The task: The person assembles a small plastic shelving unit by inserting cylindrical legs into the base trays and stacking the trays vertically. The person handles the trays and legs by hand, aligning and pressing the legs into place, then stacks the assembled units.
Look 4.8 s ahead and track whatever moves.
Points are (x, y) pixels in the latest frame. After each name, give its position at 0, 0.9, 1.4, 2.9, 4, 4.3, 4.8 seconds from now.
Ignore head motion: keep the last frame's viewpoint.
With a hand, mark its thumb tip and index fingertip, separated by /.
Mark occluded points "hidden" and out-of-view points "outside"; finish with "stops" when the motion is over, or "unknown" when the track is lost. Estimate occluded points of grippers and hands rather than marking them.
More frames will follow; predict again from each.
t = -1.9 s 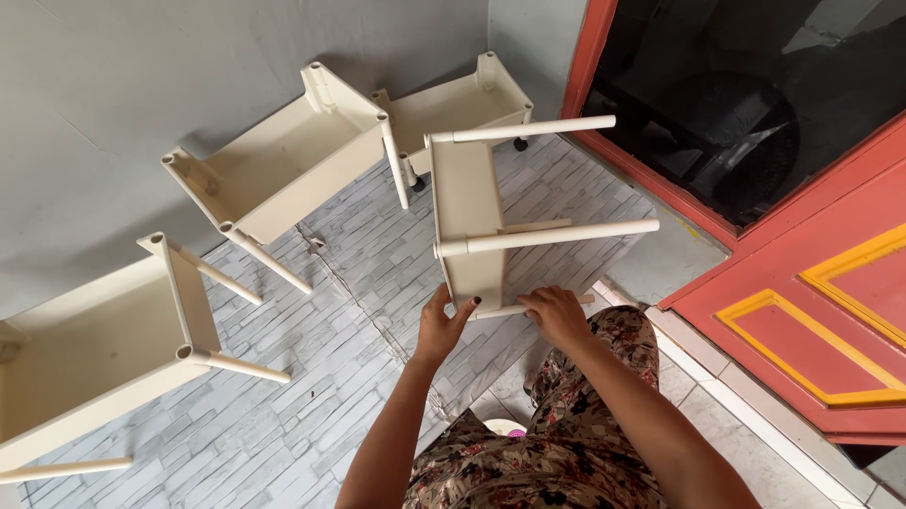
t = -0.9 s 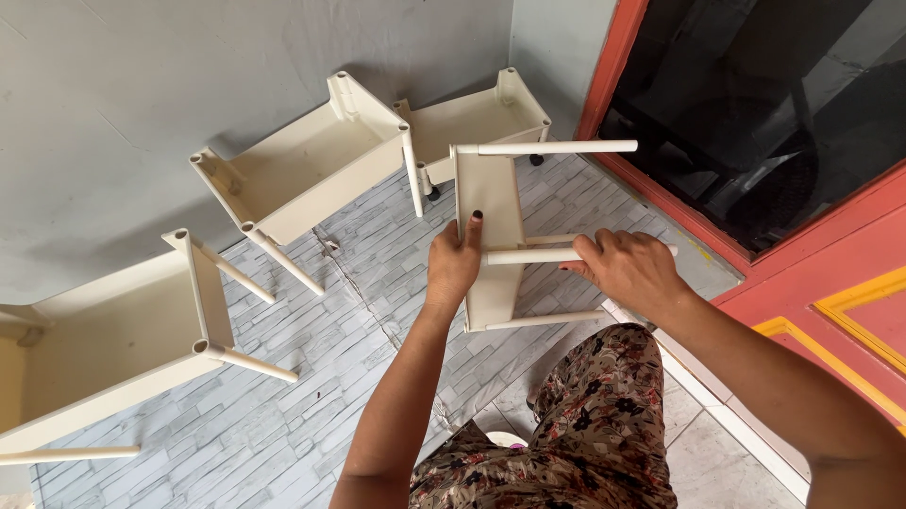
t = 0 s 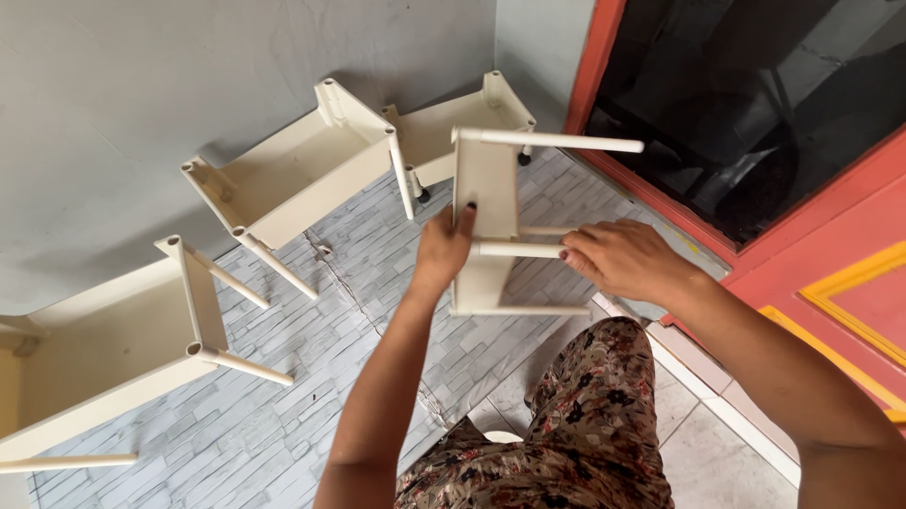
cream plastic tray with capped legs: (486, 219) (506, 195) (504, 198) (522, 193) (492, 207) (493, 202) (491, 210)
left hand: (470, 205)/(468, 219) (451, 263)/(457, 253) (433, 251)/(422, 216) (460, 291)/(453, 286) (501, 317)/(501, 301) (423, 284)/(407, 264) (409, 247)/(390, 220)
right hand: (565, 258)/(572, 251) (570, 306)/(566, 291) (547, 315)/(551, 297) (557, 307)/(562, 287) (594, 256)/(591, 227) (566, 306)/(563, 276) (535, 315)/(540, 299)

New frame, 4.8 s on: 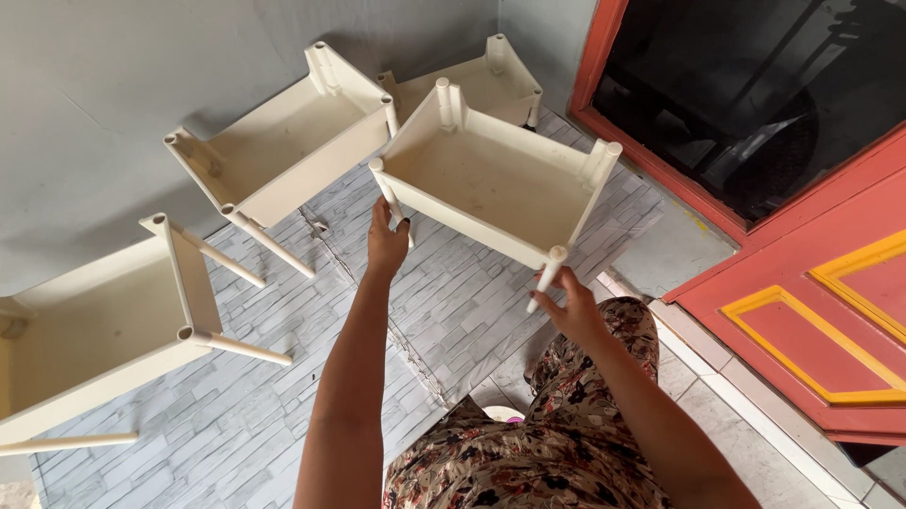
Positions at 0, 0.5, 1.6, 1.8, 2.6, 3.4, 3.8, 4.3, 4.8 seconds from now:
cream plastic tray with capped legs: (491, 184) (514, 177) (515, 175) (518, 183) (389, 279) outside outside outside outside
left hand: (406, 222)/(387, 194) (411, 220)/(430, 227) (430, 250)/(414, 224) (426, 256)/(420, 242) (326, 414)/(315, 400) outside outside outside outside
right hand: (535, 292)/(540, 275) (589, 248)/(585, 240) (586, 251)/(602, 228) (586, 250)/(601, 236) (507, 305)/(515, 287) (319, 439)/(302, 417) (245, 446)/(241, 436) (253, 455)/(244, 442) (245, 342)/(249, 304)

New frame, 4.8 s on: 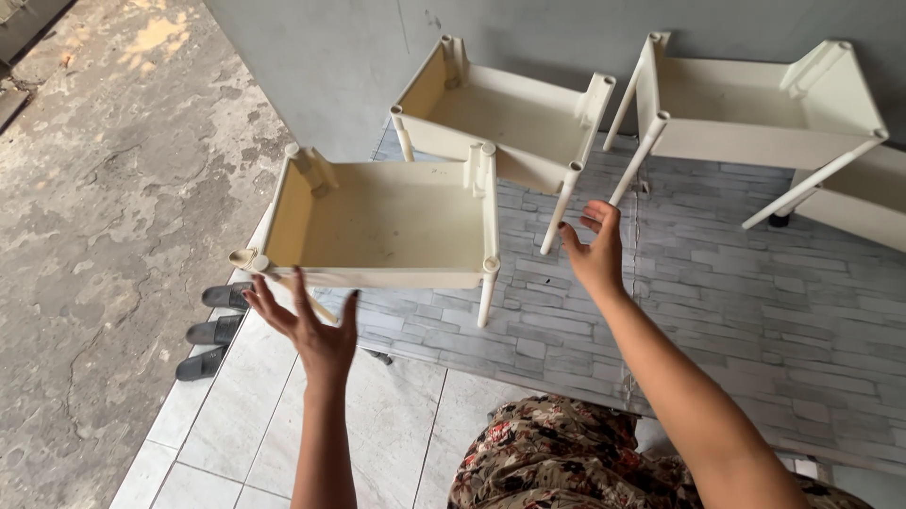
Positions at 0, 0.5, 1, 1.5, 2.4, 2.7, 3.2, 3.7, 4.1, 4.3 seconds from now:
cream plastic tray with capped legs: (388, 226) (385, 231) (374, 238) (401, 223) (426, 185) (455, 162) (458, 124) (454, 121) (453, 111) (457, 106)
cream plastic tray with legs and open sockets: (500, 124) (502, 122) (543, 158) (622, 198) (683, 224) (695, 234) (701, 243) (707, 249) (712, 246) (715, 244)
left hand: (355, 293)/(298, 267) (399, 293)/(366, 270) (353, 287)/(340, 282) (384, 260)/(368, 254) (415, 222)/(399, 213) (446, 201)/(432, 191) (456, 150)/(442, 139) (446, 150)/(432, 138) (456, 140)/(441, 130) (466, 134)/(448, 123)
right hand: (561, 229)/(587, 207) (551, 202)/(561, 206) (570, 250)/(579, 249) (643, 293)/(646, 292) (693, 323)/(695, 320) (710, 331)/(713, 320) (738, 342)/(737, 331) (758, 348)/(750, 342) (756, 349)/(755, 340) (755, 355)/(765, 342)

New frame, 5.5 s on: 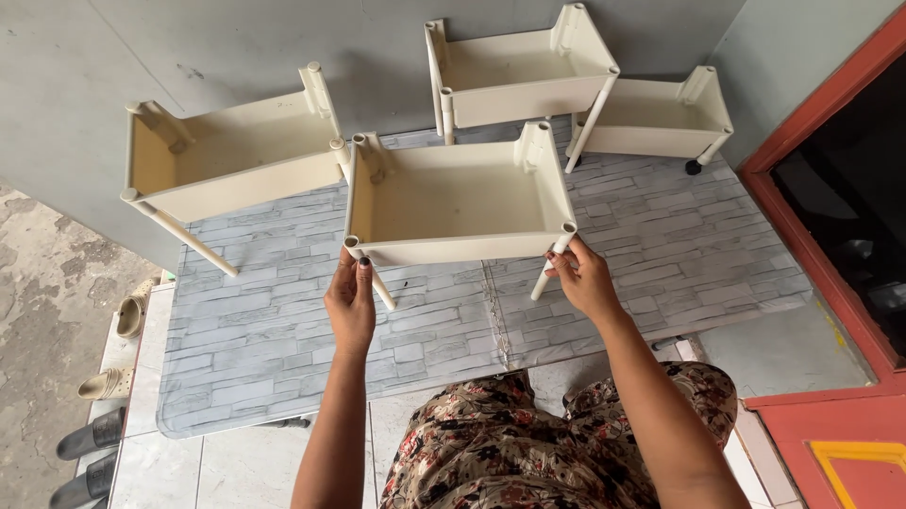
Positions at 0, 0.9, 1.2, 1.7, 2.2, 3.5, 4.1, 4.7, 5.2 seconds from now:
cream plastic tray with legs and open sockets: (456, 202) (457, 199) (456, 194) (453, 193) (480, 184) (454, 191) (449, 132) (423, 124) (471, 135)
cream plastic base tray with wheels: (648, 117) (648, 117) (648, 117) (648, 117) (680, 116) (670, 227) (636, 239) (491, 264) (484, 289)
left hand: (365, 262)/(353, 243) (402, 273)/(353, 255) (411, 270)/(354, 252) (559, 235)/(542, 187) (569, 231)/(569, 201) (460, 245)/(448, 228) (432, 205)/(424, 202) (402, 186)/(400, 174) (464, 193)/(463, 179)
right hand: (552, 254)/(550, 246) (550, 253)/(548, 244) (549, 255)/(545, 246) (610, 197)/(603, 179) (669, 150)/(662, 143) (656, 273)/(657, 259) (632, 277)/(626, 267) (492, 304)/(489, 295) (567, 272)/(603, 246)

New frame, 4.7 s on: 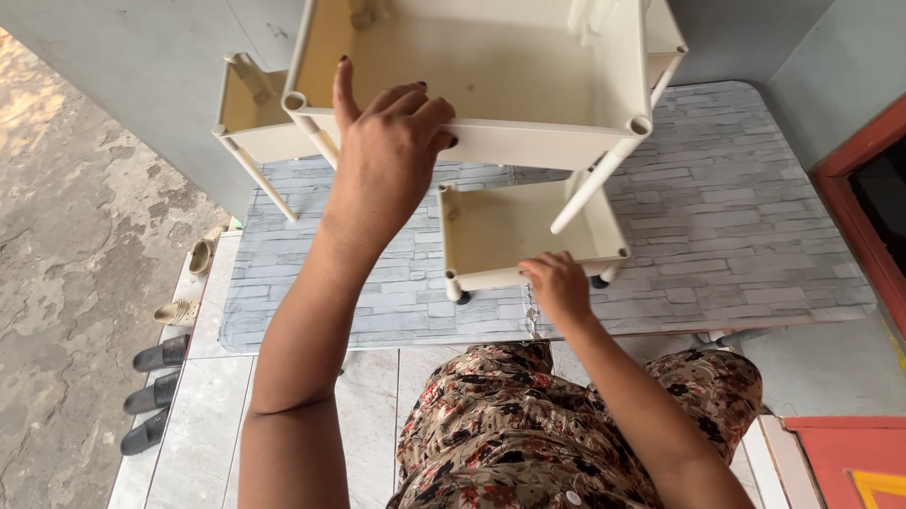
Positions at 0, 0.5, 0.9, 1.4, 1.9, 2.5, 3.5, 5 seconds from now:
cream plastic tray with legs and open sockets: (474, 73) (519, 84) (562, 91) (525, 116) (526, 121) (535, 130) stops
cream plastic base tray with wheels: (528, 230) (513, 245) stops
left hand: (446, 132)/(445, 120) (504, 140)/(505, 126) (546, 156)/(550, 120) (509, 171)/(508, 140) (511, 176)/(513, 140) (387, 250)/(370, 226) (435, 283)/(433, 268) (427, 289)/(428, 276)
right hand: (525, 273)/(524, 264) (603, 243)/(645, 220) (655, 204)/(657, 198) (625, 208)/(626, 207) (624, 208)/(623, 207) (636, 204)/(626, 203) (626, 200)/(612, 195) (611, 212)/(607, 216)

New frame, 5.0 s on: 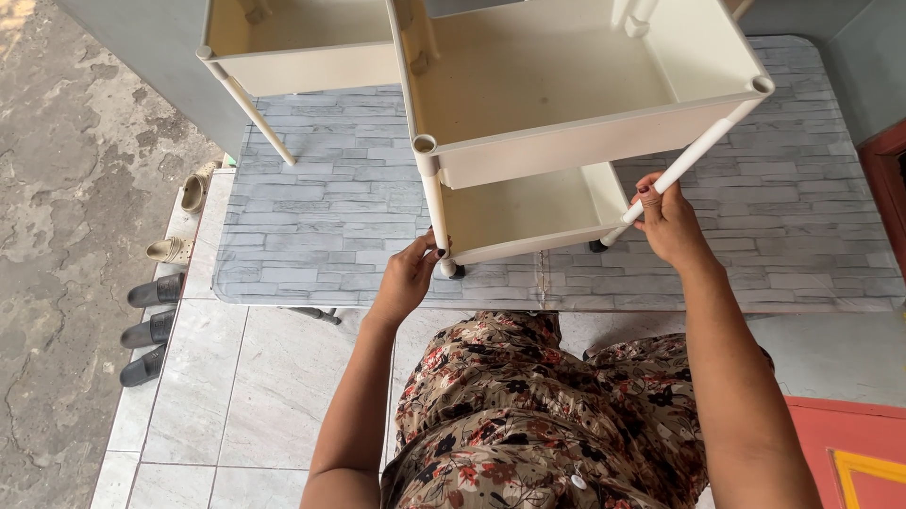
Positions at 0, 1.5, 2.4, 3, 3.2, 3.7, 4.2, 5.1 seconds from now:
cream plastic tray with legs and open sockets: (569, 85) (659, 81) (654, 78) (748, 85) (758, 79) (726, 67) (722, 86) (723, 100)
cream plastic base tray with wheels: (528, 215) (607, 196) (592, 199) (645, 198) (653, 195) (622, 180) (612, 165) (608, 158)
left hand: (440, 253)/(442, 239) (527, 174)/(515, 207) (522, 199)/(512, 202) (542, 189)/(544, 172) (553, 160)/(558, 132) (558, 166)/(564, 132) (612, 192)/(599, 203) (610, 184)/(598, 205)
right hand: (643, 185)/(637, 188) (727, 169)/(720, 204) (708, 191)/(709, 200) (747, 257)/(745, 243) (724, 270)/(722, 259) (623, 258)/(625, 244) (611, 230)/(615, 252) (622, 214)/(619, 249)

